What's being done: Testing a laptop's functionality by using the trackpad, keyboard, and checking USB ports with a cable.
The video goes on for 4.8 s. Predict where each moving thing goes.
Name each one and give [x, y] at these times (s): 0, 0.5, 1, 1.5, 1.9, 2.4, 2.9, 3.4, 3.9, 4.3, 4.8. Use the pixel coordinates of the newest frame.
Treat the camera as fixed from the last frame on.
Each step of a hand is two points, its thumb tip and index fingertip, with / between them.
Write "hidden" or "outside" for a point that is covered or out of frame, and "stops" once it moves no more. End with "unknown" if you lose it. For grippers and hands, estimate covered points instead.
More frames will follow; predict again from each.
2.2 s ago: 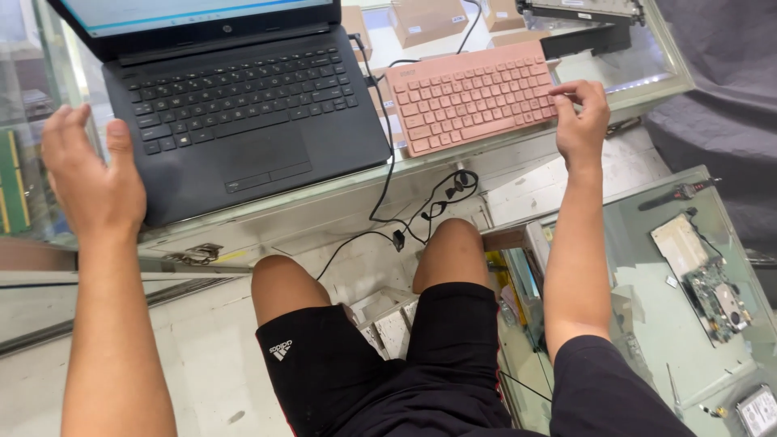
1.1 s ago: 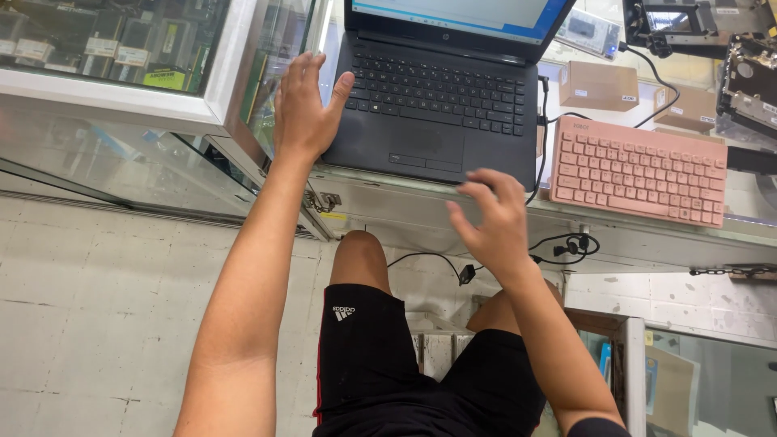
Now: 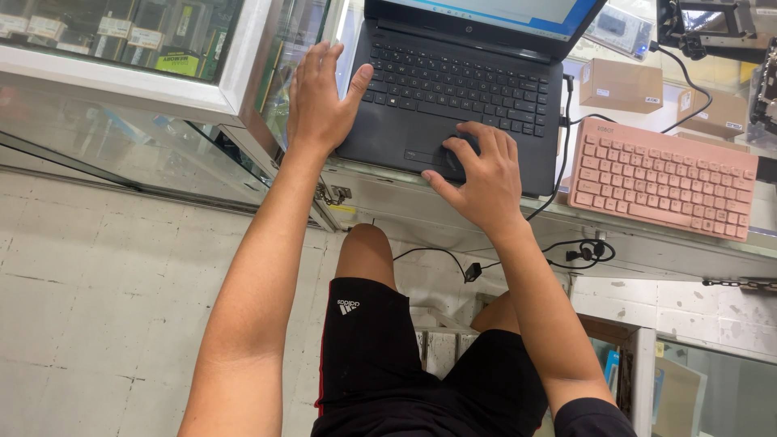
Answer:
right hand: [425, 169]/[447, 147] [425, 169]/[445, 146] [425, 169]/[442, 145] [424, 170]/[440, 147] [424, 171]/[439, 148] [426, 173]/[427, 161] [630, 193]/[639, 178] [745, 230]/[743, 213] [743, 226]/[752, 213] [751, 229]/[764, 214] [759, 229]/[767, 213]

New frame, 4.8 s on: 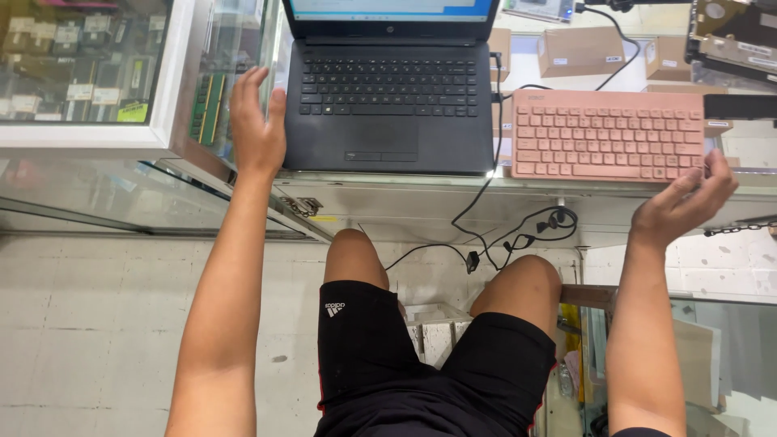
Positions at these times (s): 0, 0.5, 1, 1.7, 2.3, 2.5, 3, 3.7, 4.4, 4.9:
left hand: [278, 89]/[269, 70] [356, 289]/[340, 277] [359, 303]/[332, 292] [365, 296]/[343, 297] [373, 173]/[353, 137] [346, 147]/[317, 104] [258, 93]/[247, 79] [262, 97]/[250, 87] [259, 105]/[254, 94] [271, 106]/[264, 89]
right hand: [701, 171]/[709, 152] [708, 179]/[715, 157] [705, 184]/[717, 160] [700, 182]/[712, 158] [702, 184]/[711, 164] [701, 183]/[710, 163] [705, 200]/[727, 180] [603, 294]/[630, 284] stops

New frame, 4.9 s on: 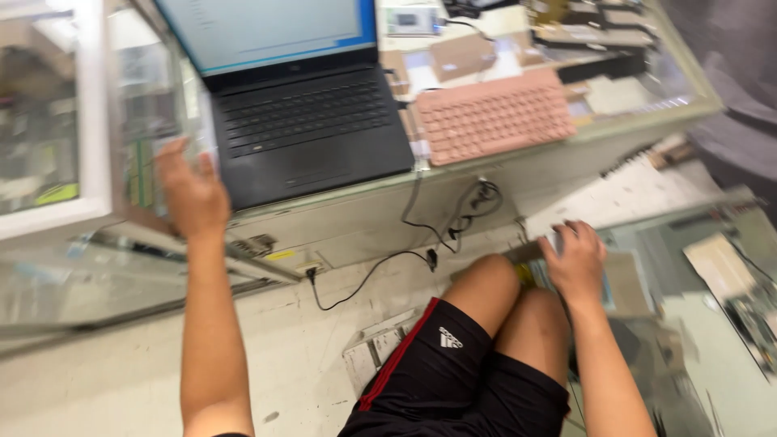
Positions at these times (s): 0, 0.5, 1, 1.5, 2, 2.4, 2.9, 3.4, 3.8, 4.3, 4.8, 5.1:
left hand: [199, 152]/[188, 139] [240, 161]/[218, 138] [256, 159]/[227, 132] [271, 148]/[245, 125] [261, 136]/[239, 116] [262, 137]/[239, 119] [265, 138]/[244, 121] [264, 139]/[243, 122] [264, 140]/[242, 122] [261, 141]/[240, 123] stops
right hand: [541, 240]/[553, 229] [545, 236]/[558, 227] [331, 155]/[331, 125] [325, 157]/[333, 129] [325, 160]/[331, 134] [329, 154]/[335, 133] [317, 171]/[320, 140] [318, 187]/[319, 163] stops

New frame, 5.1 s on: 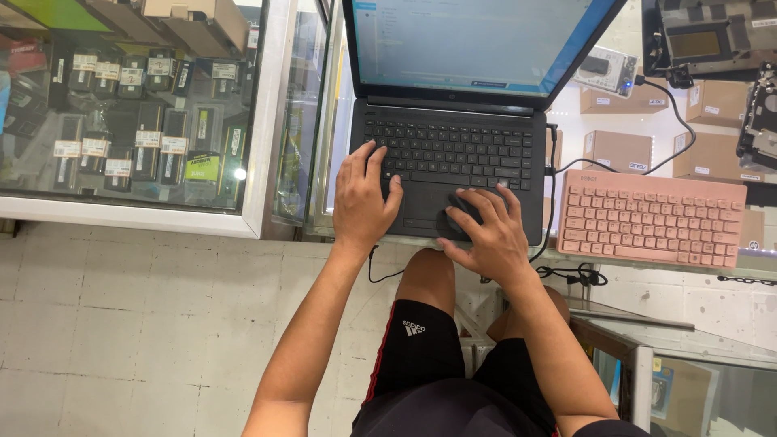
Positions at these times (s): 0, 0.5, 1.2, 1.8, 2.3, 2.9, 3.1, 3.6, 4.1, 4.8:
right hand: [439, 238]/[446, 213] [431, 236]/[427, 226] [432, 235]/[428, 222] [433, 235]/[426, 225] [433, 235]/[429, 223] [428, 237]/[432, 213] [428, 237]/[430, 211] [427, 237]/[430, 216] [428, 236]/[428, 218] [431, 236]/[424, 226]

